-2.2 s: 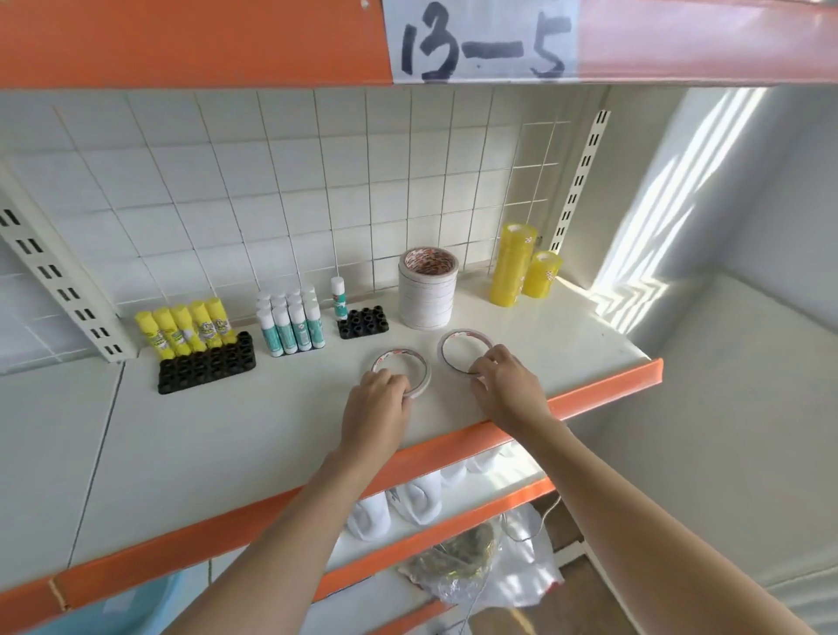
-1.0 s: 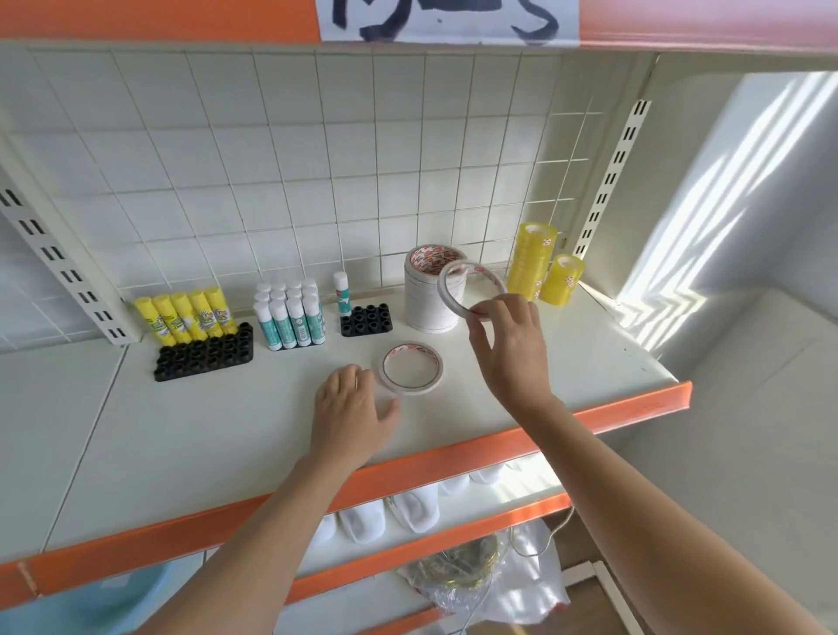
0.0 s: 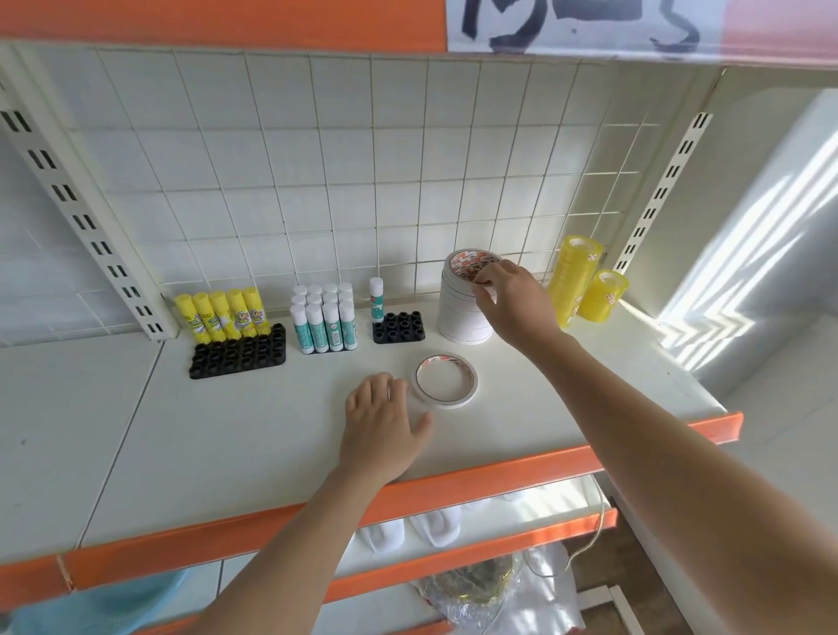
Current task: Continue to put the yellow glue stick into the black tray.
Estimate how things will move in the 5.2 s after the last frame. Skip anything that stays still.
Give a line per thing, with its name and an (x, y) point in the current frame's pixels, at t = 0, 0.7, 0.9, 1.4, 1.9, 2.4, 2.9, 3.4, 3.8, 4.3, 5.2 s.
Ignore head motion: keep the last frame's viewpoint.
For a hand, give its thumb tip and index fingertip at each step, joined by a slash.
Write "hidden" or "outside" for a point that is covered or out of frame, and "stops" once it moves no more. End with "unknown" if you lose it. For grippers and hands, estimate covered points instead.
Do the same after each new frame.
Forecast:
white tape roll: (445, 380) (445, 380) (445, 380) (445, 380) (445, 380) (445, 380) (441, 378) (457, 342) (479, 251) (468, 258) (475, 263)
right hand: (479, 282)/(481, 278) (477, 279)/(483, 284) (477, 279)/(481, 282) (474, 279)/(483, 281) (471, 290)/(483, 286) (470, 282)/(480, 289) (449, 390)/(452, 380) (467, 358)/(468, 354) (483, 273)/(488, 267) (475, 273)/(479, 269) (479, 288)/(484, 263)

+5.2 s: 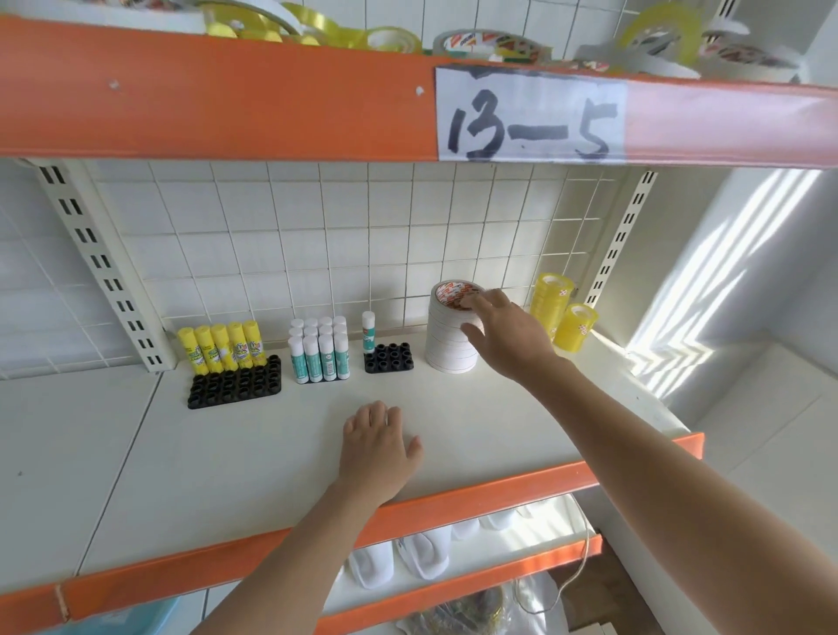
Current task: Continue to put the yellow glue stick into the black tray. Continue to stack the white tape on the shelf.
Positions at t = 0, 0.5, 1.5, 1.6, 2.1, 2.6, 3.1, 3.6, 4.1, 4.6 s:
white tape roll: hidden (805, 60) hidden hidden hidden (753, 78) (759, 66) (755, 53) outside outside
white tape roll: hidden (721, 38) (721, 38) (721, 38) (752, 27) (750, 34) (754, 30) (765, 39) outside outside
left hand: (414, 440)/(390, 438) (502, 356)/(485, 355) outside outside outside/(748, 13) (745, 61)/(745, 75) (742, 61)/(750, 72) (758, 55)/(749, 72) outside outside
right hand: (465, 320)/(468, 298) (524, 312)/(525, 273) outside outside (762, 39)/(746, 29) (792, 7)/(765, 7) outside/(794, 26) (798, 27)/(787, 38) outside outside

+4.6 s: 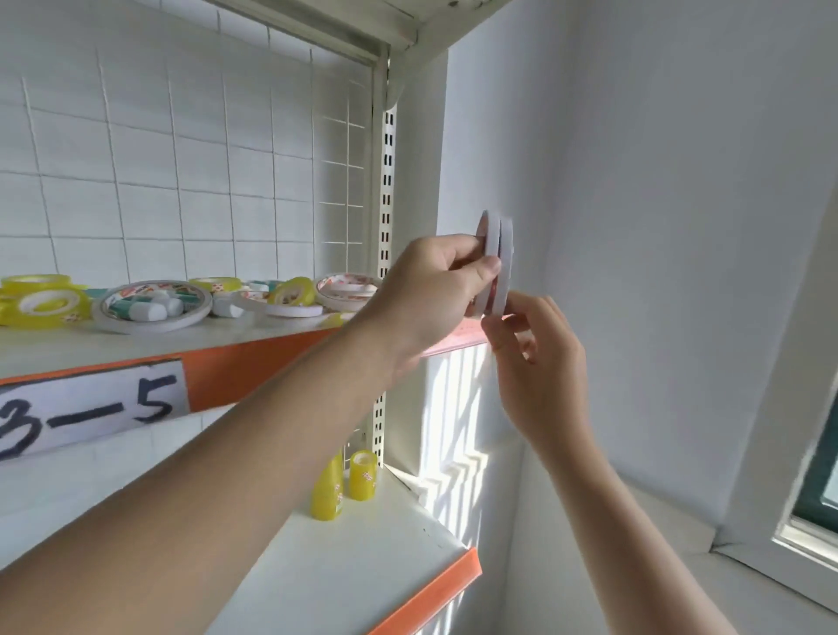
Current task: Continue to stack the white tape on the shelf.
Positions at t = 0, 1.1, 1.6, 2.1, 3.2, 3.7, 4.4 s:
white tape roll: (505, 266) (279, 602) (271, 599) (253, 513) (213, 485) stops
white tape roll: (486, 263) (210, 619) outside stops
left hand: (492, 262)/(502, 274) outside outside outside outside stops
right hand: (488, 318)/(486, 309) (297, 622)/(295, 614) (274, 625)/(278, 617) (257, 549)/(260, 543) (216, 501)/(219, 496) (220, 504)/(229, 494) (218, 513)/(232, 504)

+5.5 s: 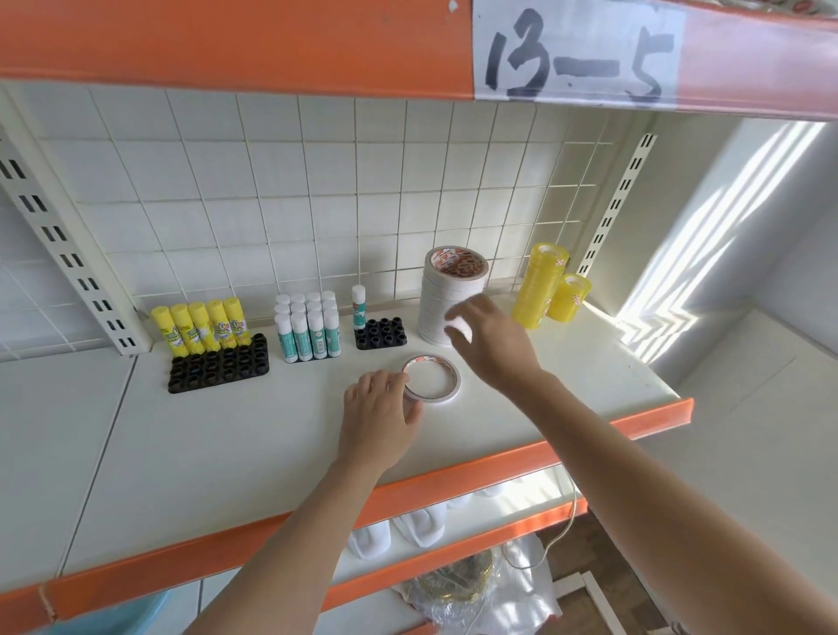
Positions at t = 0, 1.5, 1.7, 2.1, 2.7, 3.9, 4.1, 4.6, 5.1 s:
white tape roll: (429, 378) (455, 258) stops
left hand: (414, 403)/(402, 390) (414, 406)/(399, 400) (413, 405)/(398, 400) (413, 405)/(399, 401) (414, 407)/(398, 404) (540, 303)/(516, 321) (610, 127)/(565, 201) outside outside
right hand: (447, 329)/(448, 318) (462, 271)/(468, 268) (459, 270)/(465, 268) (457, 269)/(462, 267) (471, 286)/(473, 267) (560, 299)/(557, 234) (634, 237)/(617, 145) outside outside

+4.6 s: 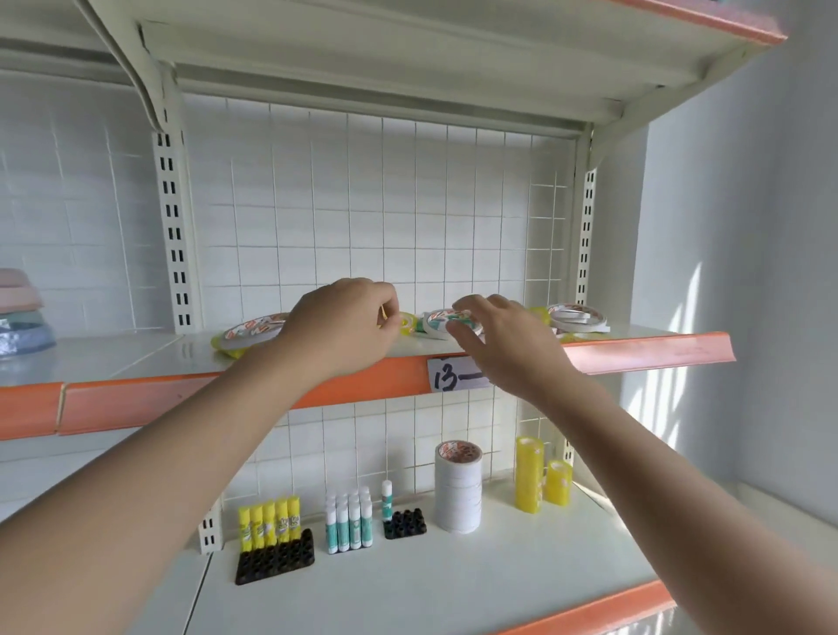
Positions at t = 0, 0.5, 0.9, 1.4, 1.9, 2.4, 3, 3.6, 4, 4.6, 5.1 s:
white tape roll: (445, 323) (445, 323) (437, 323) (445, 299) (487, 293) (522, 465) (524, 523) (503, 513) (500, 508) stops
small yellow tape roll: (406, 323) (411, 323) (413, 321) (409, 316) (438, 328) (461, 491) (487, 544) (483, 561) (483, 560) (484, 559) (511, 551)
left hand: (396, 311)/(395, 320) (399, 323)/(403, 318) (413, 332)/(404, 330) (405, 315)/(393, 318) (454, 330)/(444, 297) (475, 497)/(466, 465) (493, 545)/(485, 526) (490, 575)/(482, 551) (491, 570)/(481, 557) (496, 567)/(477, 540) (499, 574)/(486, 548)
right hand: (451, 318)/(456, 305) (427, 321)/(416, 310) (438, 328)/(448, 332) (456, 297)/(456, 298) (488, 316)/(496, 314) (523, 498)/(531, 495) (532, 541)/(538, 540) (526, 552)/(521, 539) (532, 559)/(524, 539) (513, 538)/(499, 522) (518, 559)/(513, 546)

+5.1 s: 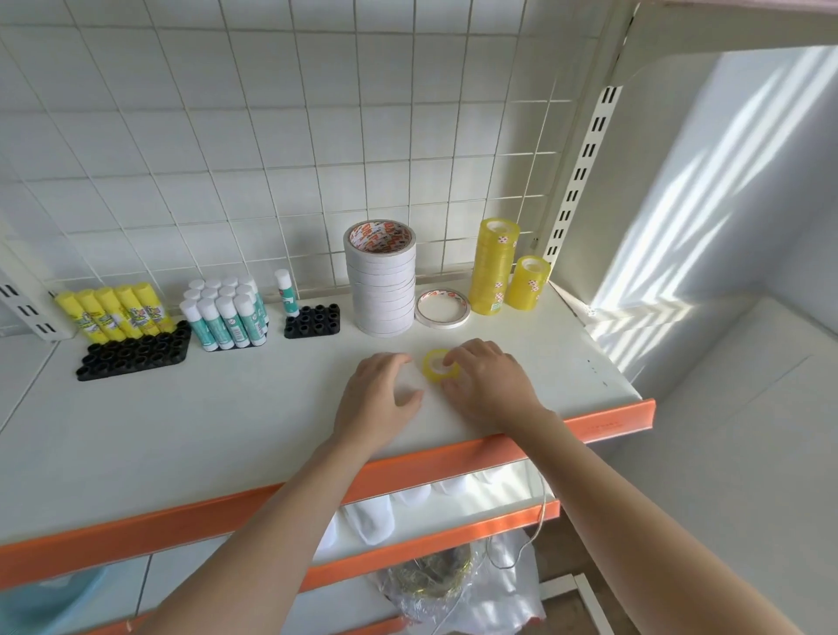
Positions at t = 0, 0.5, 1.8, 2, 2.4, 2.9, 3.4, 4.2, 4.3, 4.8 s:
small yellow tape roll: (441, 365) (509, 339) (537, 264) (536, 264) (535, 261) (536, 262) (548, 260) stops
left hand: (417, 391)/(409, 362) (444, 381)/(445, 371) (474, 381)/(478, 376) (475, 382)/(479, 377) (473, 381)/(479, 376) (475, 382)/(481, 376) (474, 382)/(480, 375) (476, 379)/(479, 377) (476, 380)/(479, 377) (463, 379)/(466, 375)
right hand: (446, 376)/(445, 360) (506, 350)/(515, 342) (528, 273)/(541, 266) (527, 274)/(541, 266) (520, 290)/(554, 262) (524, 296)/(543, 285) (537, 307)/(561, 296) (485, 303)/(510, 306) (486, 303)/(510, 306) (455, 330)/(453, 312)

